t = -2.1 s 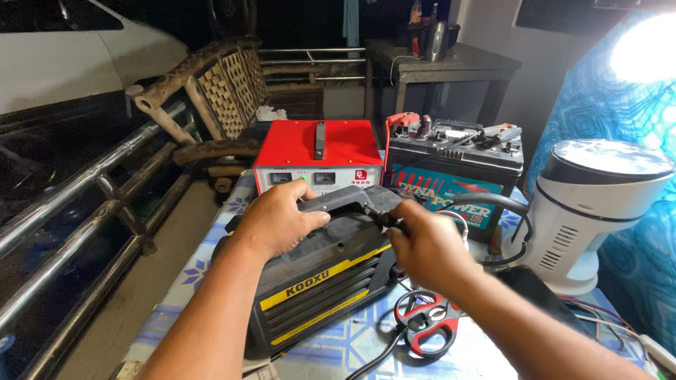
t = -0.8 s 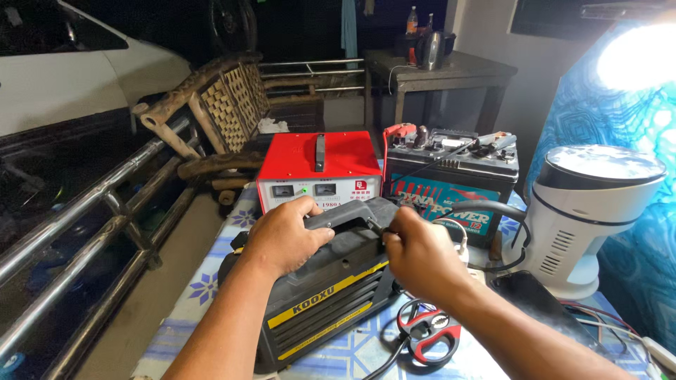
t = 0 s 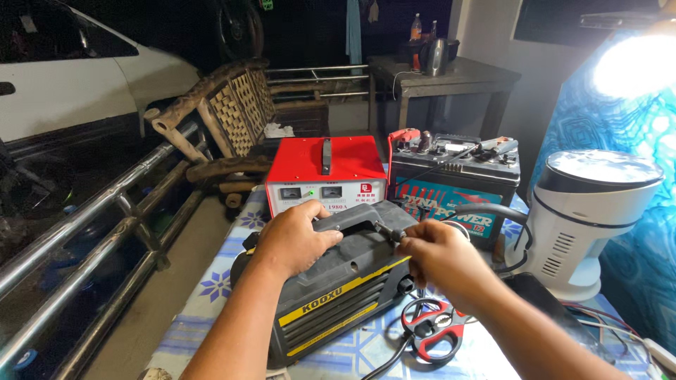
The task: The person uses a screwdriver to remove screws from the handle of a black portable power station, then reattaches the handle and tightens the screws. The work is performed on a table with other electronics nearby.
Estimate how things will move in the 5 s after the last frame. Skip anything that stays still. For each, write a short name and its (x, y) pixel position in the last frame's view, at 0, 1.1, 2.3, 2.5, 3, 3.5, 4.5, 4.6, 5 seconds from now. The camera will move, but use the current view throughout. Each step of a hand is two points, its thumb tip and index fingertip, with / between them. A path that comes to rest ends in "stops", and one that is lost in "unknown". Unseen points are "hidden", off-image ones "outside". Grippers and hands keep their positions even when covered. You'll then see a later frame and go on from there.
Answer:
black-handled screwdriver: (397, 235) (396, 233) (396, 235) (394, 234) (394, 234) (376, 239) (351, 246) (351, 246) (357, 241)
right hand: (405, 242)/(400, 244) (390, 238)/(401, 231) (398, 230)/(405, 256) (390, 236)/(406, 217) (399, 227)/(403, 237) (382, 248)/(385, 242) (360, 245)/(358, 255) (356, 245)/(359, 260) (361, 237)/(358, 243)

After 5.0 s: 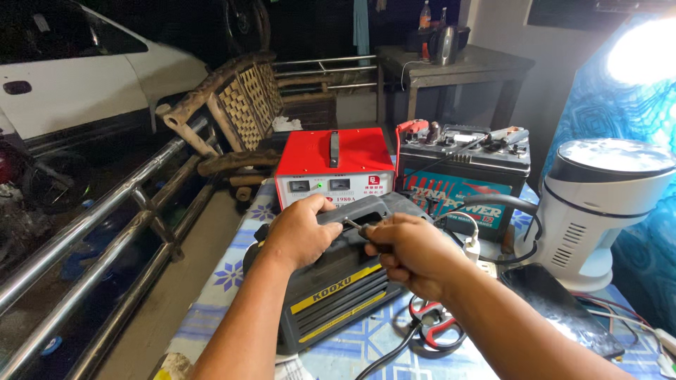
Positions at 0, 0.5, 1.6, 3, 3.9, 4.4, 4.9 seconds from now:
black and yellow KOOXU machine: (338, 271) (339, 272) (372, 282) (344, 255) stops
black-handled screwdriver: (365, 231) (364, 234) (347, 223) (322, 227) (322, 234) (318, 229) (320, 235)
left hand: (339, 228)/(331, 212) (340, 228)/(333, 213) (347, 245)/(335, 231) (328, 233)/(316, 230) (324, 237)/(313, 241) (321, 234)/(313, 236) (325, 239)/(320, 241)
right hand: (369, 228)/(367, 233) (359, 241)/(371, 243) (348, 222)/(342, 228) (337, 207)/(344, 191) (333, 213)/(342, 201) (338, 212)/(330, 195) (337, 212)/(331, 194)

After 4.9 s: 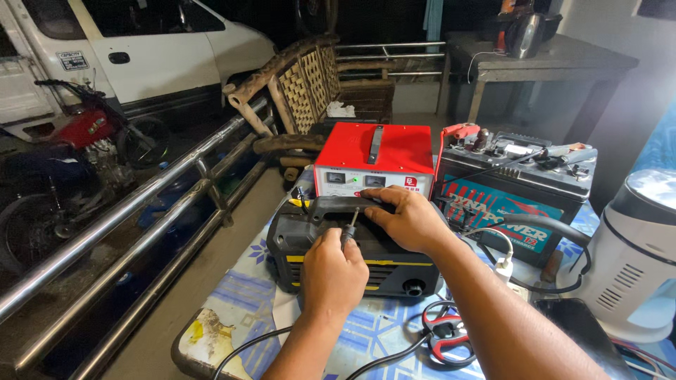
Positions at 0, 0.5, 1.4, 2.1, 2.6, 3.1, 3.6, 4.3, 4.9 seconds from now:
black-handled screwdriver: (348, 233) (350, 232) (353, 230) stops
left hand: (352, 238)/(347, 239) (354, 238)/(347, 232) (351, 235)/(359, 240) (353, 226)/(356, 242) (364, 225)/(360, 242) (358, 216)/(364, 236) (358, 223)/(368, 242) (368, 229)/(360, 240) (357, 224)/(362, 241)

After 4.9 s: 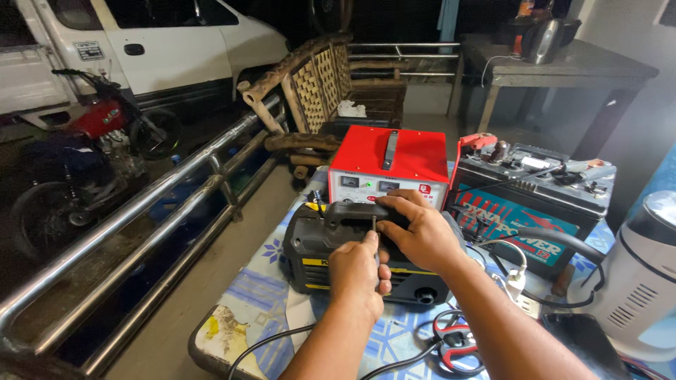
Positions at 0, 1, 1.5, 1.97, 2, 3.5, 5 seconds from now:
black and yellow KOOXU machine: (391, 265) (393, 265) (394, 267) (392, 265) (392, 265) (359, 253) (353, 251)
black-handled screwdriver: (374, 237) (375, 235) (376, 237) (376, 236) (376, 236) (330, 196) (331, 196)
left hand: (373, 232)/(378, 249) (376, 230)/(380, 248) (374, 230)/(381, 248) (369, 231)/(379, 246) (368, 231)/(379, 246) (339, 197)/(323, 207) (339, 202)/(323, 210)
right hand: (381, 225)/(380, 200) (382, 226)/(378, 209) (382, 226)/(379, 208) (382, 227)/(380, 209) (383, 227)/(381, 210) (371, 222)/(377, 217) (369, 222)/(377, 218)

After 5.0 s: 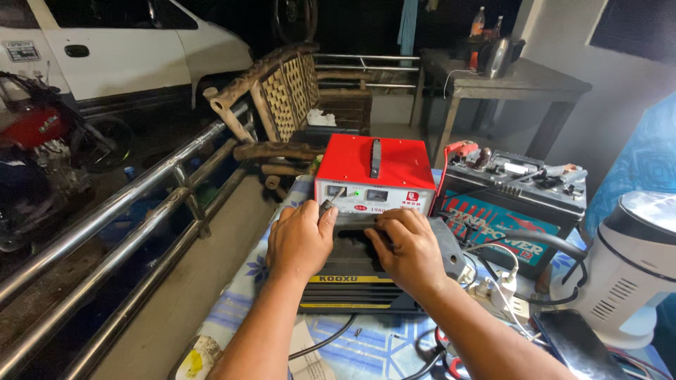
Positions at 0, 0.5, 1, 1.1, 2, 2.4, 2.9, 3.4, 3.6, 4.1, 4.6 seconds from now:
black and yellow KOOXU machine: (354, 264) (355, 265) (352, 265) (352, 266) (385, 274) (383, 274) (386, 275) (389, 274) (388, 274) (397, 275) (386, 275)
black-handled screwdriver: (326, 206) (327, 205) (327, 206) (326, 206) (368, 243) (364, 258) (365, 254) (367, 253) (368, 251) (370, 245) (374, 241)
left hand: (335, 212)/(317, 221) (336, 211)/(318, 220) (336, 211)/(318, 220) (335, 211)/(317, 220) (374, 253)/(357, 254) (371, 263)/(359, 258) (373, 258)/(364, 251) (374, 256)/(367, 255) (374, 253)/(369, 259) (378, 253)/(366, 260) (376, 242)/(373, 252)
right hand: (371, 233)/(379, 228) (377, 237)/(374, 225) (371, 232)/(379, 229) (373, 233)/(377, 229) (382, 238)/(377, 216) stops

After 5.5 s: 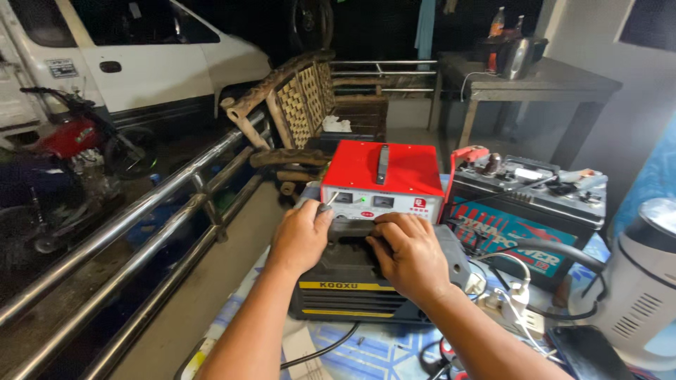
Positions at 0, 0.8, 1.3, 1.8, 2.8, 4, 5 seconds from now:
black-handled screwdriver: (323, 208) (329, 210) (328, 208) (328, 210) (328, 209) (341, 220) (343, 220)
left hand: (330, 212)/(321, 207) (332, 209)/(320, 219) (332, 209)/(319, 219) (332, 209)/(319, 219) (332, 209)/(319, 219) (347, 229)/(332, 219) (347, 231)/(331, 218)

